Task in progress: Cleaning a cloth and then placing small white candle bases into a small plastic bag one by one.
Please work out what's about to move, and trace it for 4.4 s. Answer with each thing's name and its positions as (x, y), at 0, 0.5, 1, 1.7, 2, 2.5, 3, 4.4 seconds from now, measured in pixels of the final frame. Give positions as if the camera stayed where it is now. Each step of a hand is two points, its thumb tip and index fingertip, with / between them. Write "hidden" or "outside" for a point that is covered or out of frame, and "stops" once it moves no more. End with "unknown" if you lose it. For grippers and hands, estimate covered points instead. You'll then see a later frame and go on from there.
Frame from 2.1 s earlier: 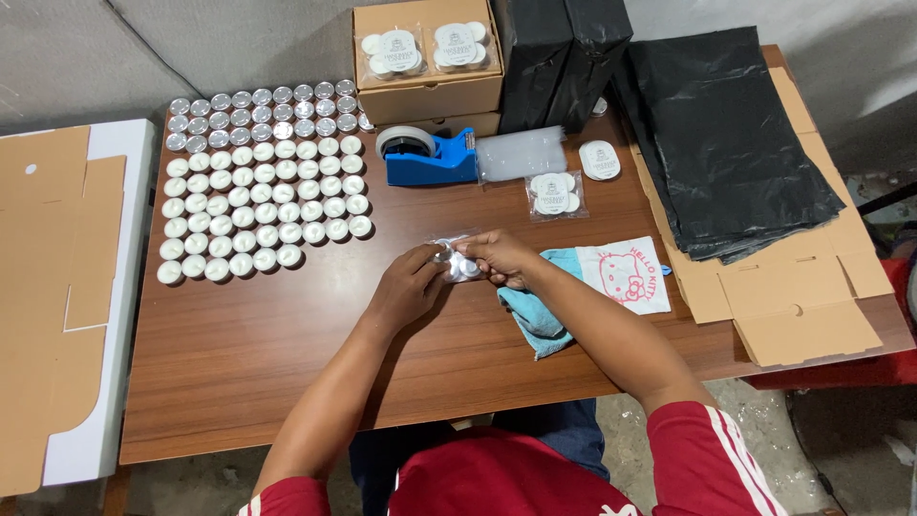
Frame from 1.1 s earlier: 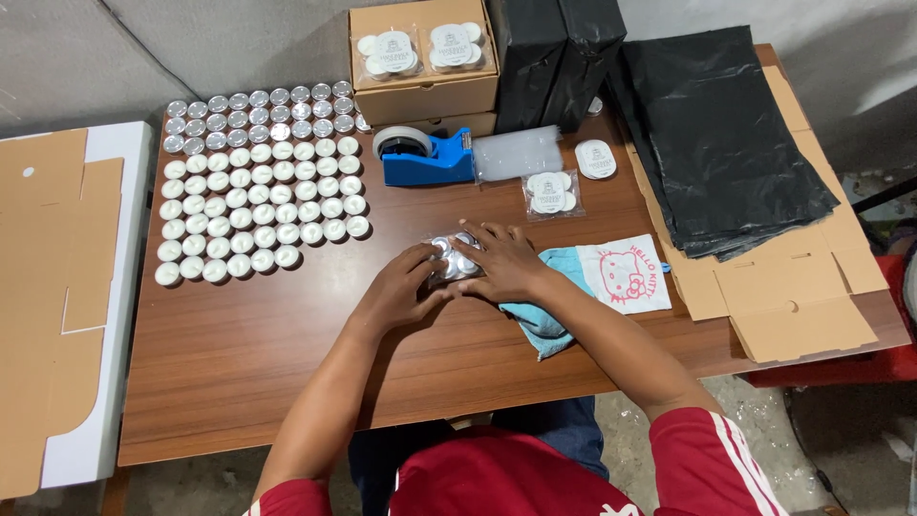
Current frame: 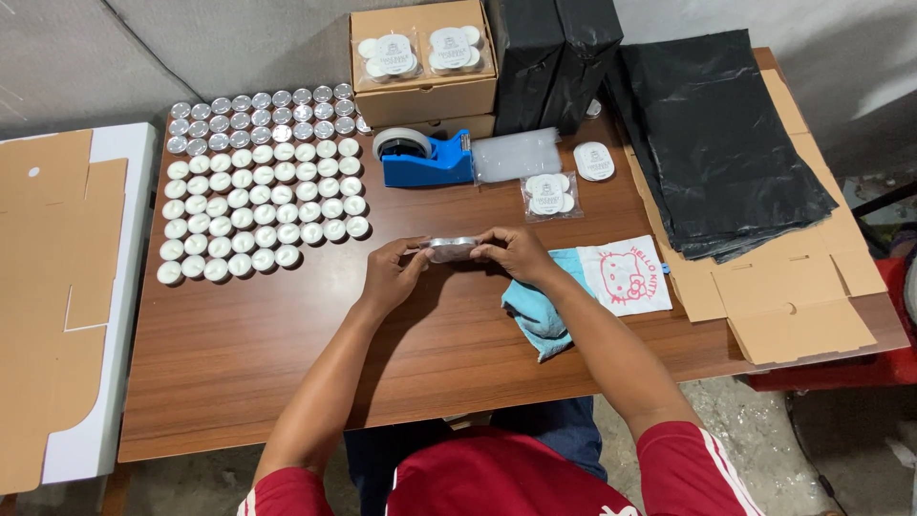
clear plastic bag of tealights with white label: (453, 249) (455, 252) (456, 249) (549, 192) stops
blue and white Hello Kitty cloth: (582, 288) (582, 288) (582, 288) (582, 288) (582, 288) (580, 289) (578, 291) (530, 288)
white tealight candle in metal cup: (287, 255) (287, 255) (287, 255) (287, 255) (287, 255) (288, 255) (344, 260) (457, 258)
left hand: (431, 248)/(429, 241) (436, 250)/(433, 243) (431, 237)/(429, 234) (383, 260)/(384, 251) (331, 251)/(324, 245) (299, 261)/(283, 255) (360, 270)/(349, 258) (461, 270)/(457, 246)
right hand: (473, 248)/(474, 243) (470, 245)/(472, 241) (477, 233)/(478, 232) (571, 178)/(573, 177) (575, 183)/(583, 176) (526, 280)/(526, 274) (500, 295)/(499, 278) (466, 251)/(464, 243)

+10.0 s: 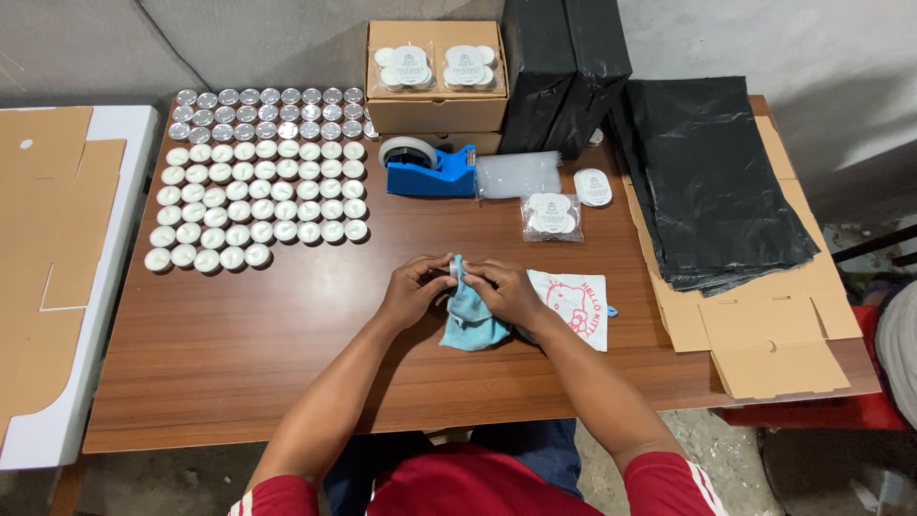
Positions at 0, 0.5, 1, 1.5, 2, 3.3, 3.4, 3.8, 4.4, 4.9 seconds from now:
white tealight candle in metal cup: (453, 268) (456, 272) (454, 269) (454, 272) (455, 272) (457, 274) (454, 270) (452, 271) (457, 276) (460, 291)
left hand: (455, 279)/(452, 254) (458, 282)/(455, 258) (454, 279)/(452, 254) (457, 282)/(455, 258) (455, 280)/(453, 256) (455, 284)/(453, 259) (458, 282)/(454, 257) (455, 282)/(451, 258) (456, 284)/(454, 261) (464, 301)/(464, 284)

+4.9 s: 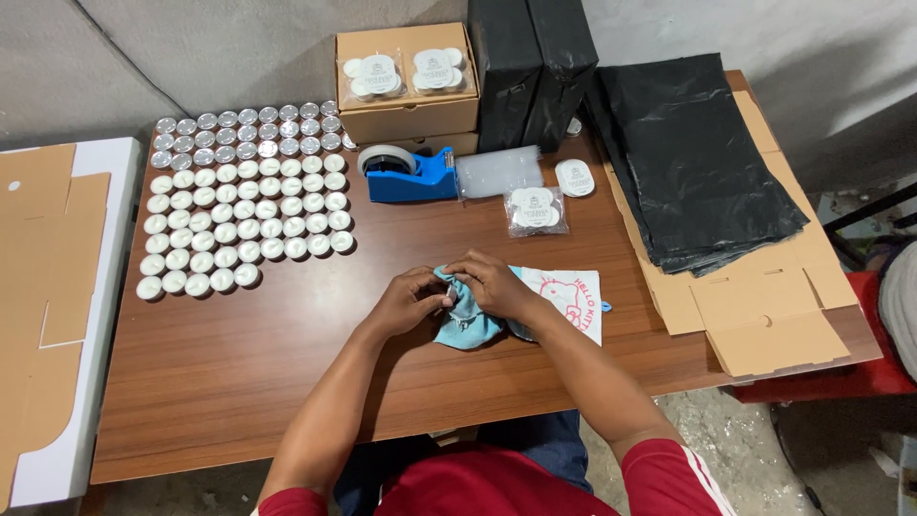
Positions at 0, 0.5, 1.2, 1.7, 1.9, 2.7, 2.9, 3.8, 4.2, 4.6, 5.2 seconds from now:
white tealight candle in metal cup: (450, 292) (445, 284) (446, 277) stops
left hand: (454, 302)/(453, 286) (448, 293)/(446, 272) (445, 288)/(445, 264) (437, 277)/(437, 257) (441, 281)/(439, 257) (438, 282)/(438, 257) (437, 279)/(438, 259) (436, 278)/(436, 257) (438, 279)/(438, 256) (440, 283)/(439, 258) (441, 287)/(439, 262)

